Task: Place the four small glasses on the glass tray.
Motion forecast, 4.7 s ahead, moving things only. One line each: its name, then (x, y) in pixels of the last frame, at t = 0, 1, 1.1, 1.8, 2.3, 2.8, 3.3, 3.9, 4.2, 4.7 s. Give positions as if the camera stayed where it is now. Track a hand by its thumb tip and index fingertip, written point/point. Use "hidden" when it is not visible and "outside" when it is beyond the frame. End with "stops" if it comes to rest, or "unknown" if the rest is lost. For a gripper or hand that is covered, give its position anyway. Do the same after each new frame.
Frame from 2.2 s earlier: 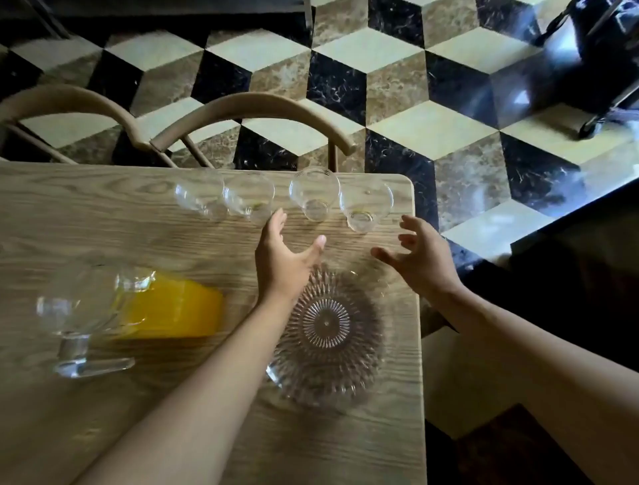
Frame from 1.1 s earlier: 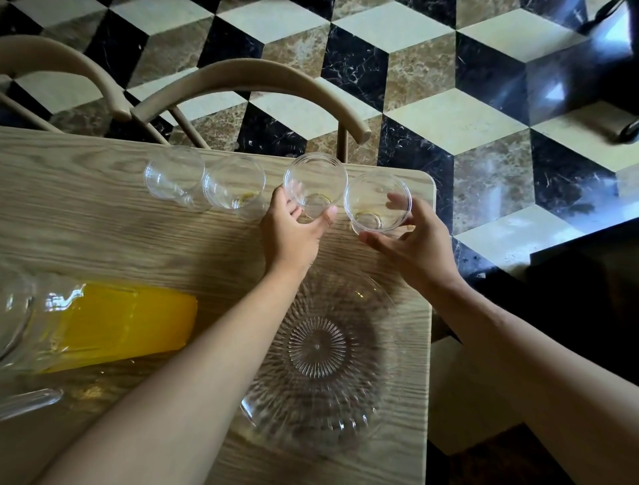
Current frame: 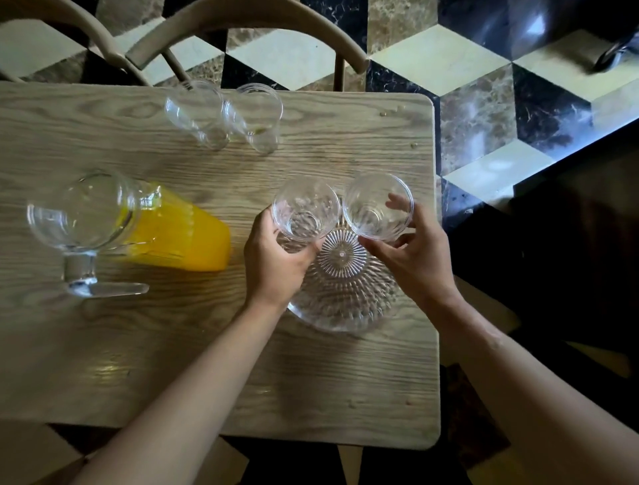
small clear glass: (373, 211) (373, 224) stops
left hand: (323, 235)/(285, 205) (330, 248)/(292, 213) (331, 249)/(291, 214) (309, 289)/(261, 244) (283, 367)/(241, 305) (242, 419)/(151, 318) outside (177, 162)/(148, 104) (199, 162)/(174, 104) (205, 139)/(186, 98)
right hand: (360, 239)/(391, 195) (362, 252)/(391, 208) (363, 253)/(390, 210) (385, 283)/(419, 236) (348, 338)/(384, 286) (297, 327)/(329, 231) (209, 159)/(252, 45) (290, 162)/(299, 106) (285, 160)/(275, 104) (261, 150)/(262, 97)

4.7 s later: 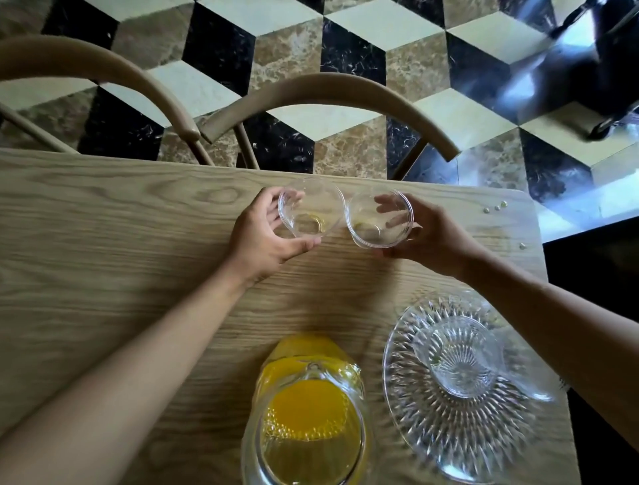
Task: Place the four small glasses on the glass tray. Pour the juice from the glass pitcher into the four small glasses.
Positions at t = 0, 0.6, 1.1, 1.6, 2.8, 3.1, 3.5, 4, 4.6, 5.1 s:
small clear glass: (377, 221) (455, 189) outside outside (535, 440) stops
small clear glass: (312, 213) (317, 150) outside outside (453, 430) (451, 427) (457, 429) (469, 435) stops
left hand: (320, 247)/(296, 198) (328, 216)/(287, 128) outside/(610, 396) outside (467, 473)/(424, 397) (464, 475)/(413, 392) (462, 483)/(416, 405) outside outside outside/(228, 425)
right hand: (379, 258)/(379, 199) (463, 250)/(452, 159) outside outside (516, 475)/(533, 411) (516, 475)/(529, 409) (524, 481)/(539, 413) outside outside outside

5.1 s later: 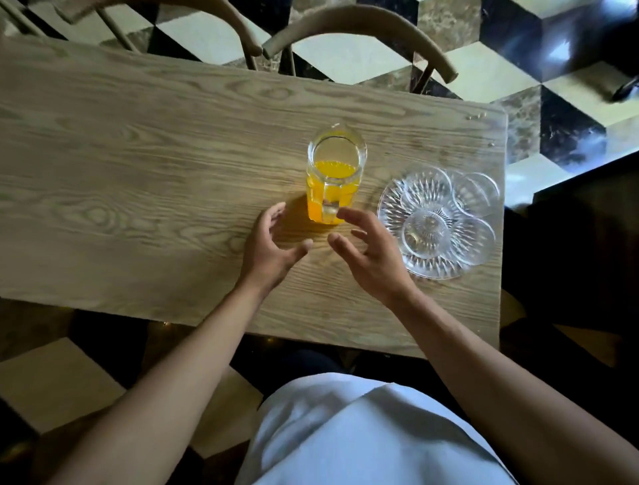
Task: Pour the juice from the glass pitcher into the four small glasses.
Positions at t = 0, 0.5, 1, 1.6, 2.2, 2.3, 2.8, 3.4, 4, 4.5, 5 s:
glass pitcher with handle: (333, 178) (338, 171) (336, 171) (338, 182) (409, 282) (430, 299) (561, 364) (567, 308) (569, 313) (565, 307) (553, 301)
left hand: (315, 242)/(285, 208) (334, 215)/(313, 170) (329, 213)/(321, 179) (328, 226)/(318, 185) (398, 323)/(372, 276) (420, 339)/(391, 289) (534, 398)/(481, 309) (544, 348)/(512, 286) (567, 348)/(516, 301) (542, 338)/(519, 306) (543, 328)/(523, 303)
right hand: (332, 234)/(337, 212) (329, 208)/(324, 207) (330, 206)/(322, 207) (342, 219)/(331, 218) (473, 323)/(435, 328) (518, 352)/(466, 347) outside outside/(608, 343) (627, 294)/(626, 319) (613, 283)/(597, 298) (579, 268)/(561, 281)

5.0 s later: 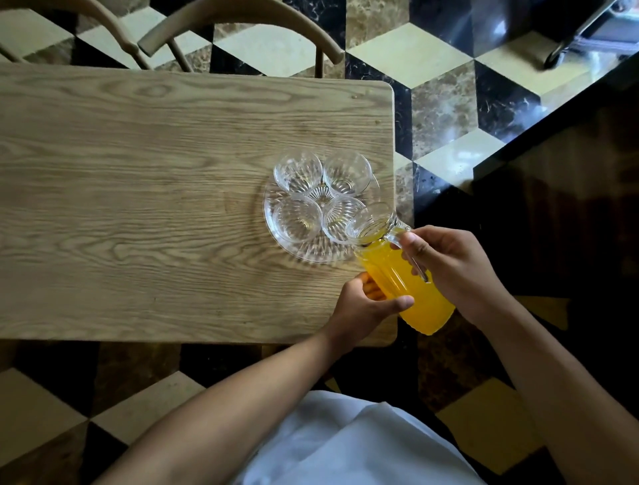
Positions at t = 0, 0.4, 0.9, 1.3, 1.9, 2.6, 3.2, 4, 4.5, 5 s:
glass pitcher with handle: (402, 272) (401, 266) (403, 260) (408, 260) (406, 260) (411, 258) stops
left hand: (407, 300)/(396, 277) (411, 291)/(402, 272) (417, 285)/(409, 266) (422, 285)/(416, 267) (422, 286)/(417, 272) (430, 282)/(421, 279) (435, 285)/(424, 280) (442, 280)/(428, 278) (431, 287)/(421, 277) (425, 293)/(415, 277)
right hand: (403, 235)/(397, 250) (398, 220)/(392, 238) (394, 207)/(389, 226) (390, 206)/(385, 227) (383, 203)/(380, 225) (386, 199)/(382, 222) (385, 200)/(382, 222) (385, 198)/(382, 222) (385, 200)/(382, 224) (401, 200)/(396, 225)

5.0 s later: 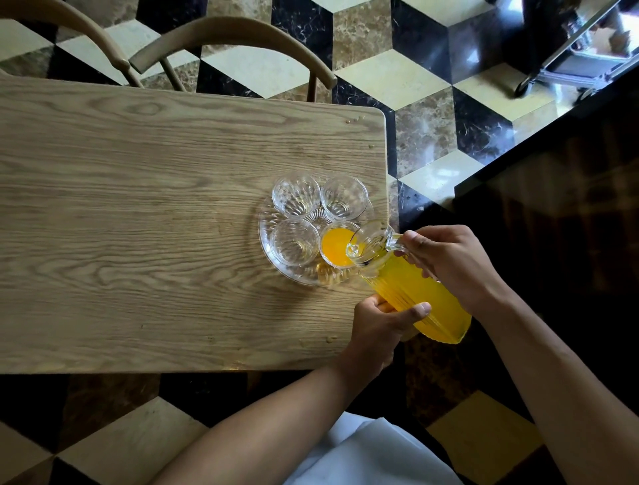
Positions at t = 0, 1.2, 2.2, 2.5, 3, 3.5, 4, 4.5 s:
glass pitcher with handle: (411, 285) (485, 224) (439, 182) (432, 173) (423, 170) (426, 164) stops
left hand: (424, 318)/(413, 302) (489, 241)/(460, 246) (453, 183)/(426, 211) (449, 172)/(421, 203) (440, 168)/(424, 200) (447, 156)/(428, 198) (447, 155)/(430, 196) (447, 152)/(431, 194)
right hand: (403, 229)/(397, 253) (483, 172)/(502, 201) (412, 142)/(423, 159) (401, 141)/(410, 156) (382, 145)/(393, 160) (373, 144)/(384, 160) (370, 147)/(384, 161) (364, 150)/(382, 161)

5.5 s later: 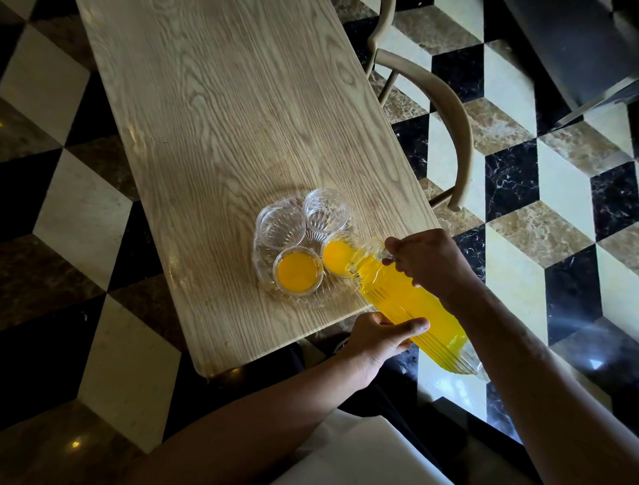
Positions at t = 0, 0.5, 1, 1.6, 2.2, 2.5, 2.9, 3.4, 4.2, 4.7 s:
glass pitcher with handle: (412, 309) (413, 309) (411, 309) (396, 319) (378, 398) (314, 455) (202, 483) (94, 421) (176, 336) (208, 298)
left hand: (433, 323)/(395, 335) (436, 326)/(393, 338) (425, 324)/(383, 329) (405, 341)/(370, 331) (378, 425)/(340, 385) (312, 454)/(273, 428) outside/(192, 436) (104, 436)/(131, 390) (152, 362)/(199, 322) (179, 328)/(219, 304)
right hand: (386, 240)/(387, 265) (386, 239)/(389, 262) (388, 239)/(390, 264) (405, 269)/(396, 284) (408, 372)/(389, 385) (348, 437)/(322, 447) (225, 468)/(199, 477) (104, 427)/(49, 436) (200, 324)/(181, 334) (234, 274)/(223, 278)

